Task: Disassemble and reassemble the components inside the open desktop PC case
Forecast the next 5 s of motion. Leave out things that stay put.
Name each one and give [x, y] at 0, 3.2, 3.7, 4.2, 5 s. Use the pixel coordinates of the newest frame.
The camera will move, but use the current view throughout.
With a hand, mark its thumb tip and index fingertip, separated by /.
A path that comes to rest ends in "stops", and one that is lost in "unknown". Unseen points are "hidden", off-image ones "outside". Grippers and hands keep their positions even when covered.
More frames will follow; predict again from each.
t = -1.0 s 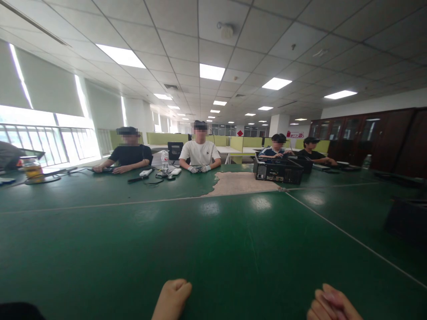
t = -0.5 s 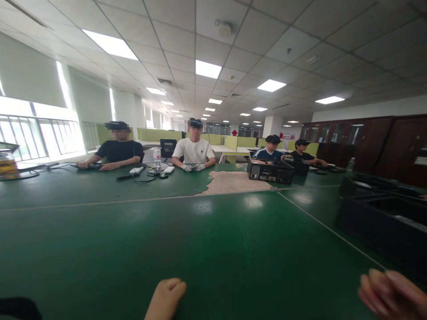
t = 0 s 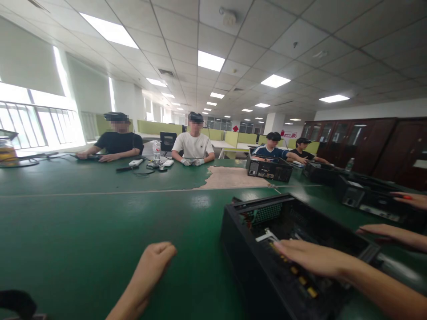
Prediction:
open black PC case with perforated panel: [294, 258] [204, 164] stops
open black PC case with teal fan: hidden hidden [405, 242] [334, 244] [251, 301]
left hand: [181, 242]/[166, 256] [211, 308]/outside [211, 305]/outside [213, 291]/[192, 308] [226, 279]/[231, 282]
right hand: [275, 237]/[273, 257] [236, 306]/outside [346, 259]/[350, 240] [346, 246]/[348, 233] [255, 285]/[251, 273]

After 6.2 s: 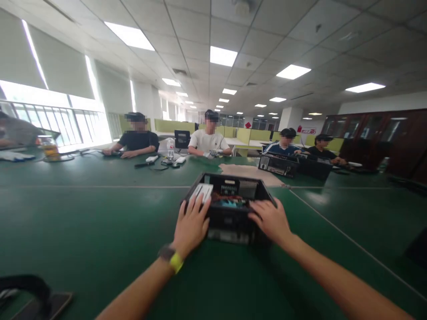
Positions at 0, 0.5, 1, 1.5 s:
open black PC case with teal fan: [230, 207] [212, 181] stops
left hand: [208, 235]/[211, 218] outside outside [219, 318]/outside

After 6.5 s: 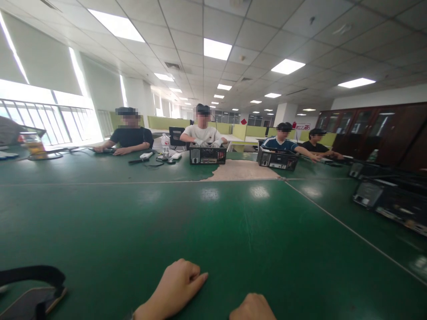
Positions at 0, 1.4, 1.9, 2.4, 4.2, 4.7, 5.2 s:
open black PC case with red graphics card: [395, 199] [395, 199] [395, 199] [395, 199] [262, 312] [258, 298] [246, 212]
left hand: [206, 273]/[188, 288] [206, 273]/[188, 287] [205, 274]/[188, 288] [206, 274]/[188, 289] [239, 260]/[235, 262] [234, 310]/[233, 298] [211, 251]/[209, 239]

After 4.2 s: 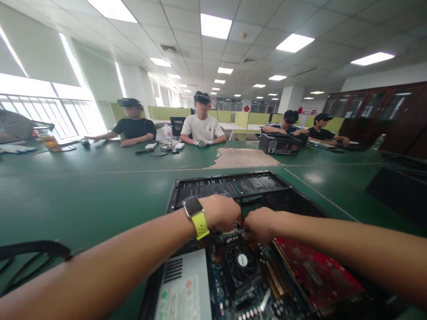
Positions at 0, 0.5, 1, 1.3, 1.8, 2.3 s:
open black PC case with red graphics card: [247, 253] [246, 247] [240, 190] [228, 150] stops
left hand: [234, 226]/[230, 227] [229, 258]/[229, 251] [213, 221]/[210, 213] [220, 234]/[215, 241] [214, 240]/[204, 249] [214, 239]/[203, 250]
right hand: [244, 236]/[247, 236] [260, 239]/[252, 235] [242, 195]/[241, 195] [216, 239]/[221, 244] [224, 270]/[232, 278] [224, 273]/[230, 279]

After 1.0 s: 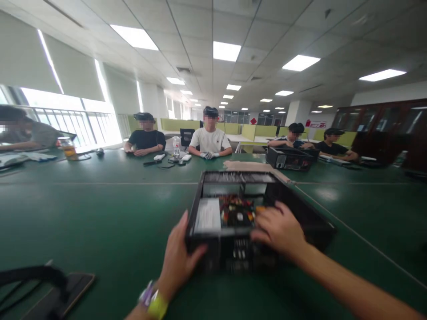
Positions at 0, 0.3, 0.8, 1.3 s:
open black PC case with red graphics card: [250, 218] [237, 170] stops
left hand: [218, 251]/[216, 240] [226, 266]/[219, 273] [218, 271]/[206, 283] [218, 271]/[205, 283]
right hand: [252, 225]/[251, 222] [221, 275]/[227, 281] [228, 315]/outside [229, 319]/outside

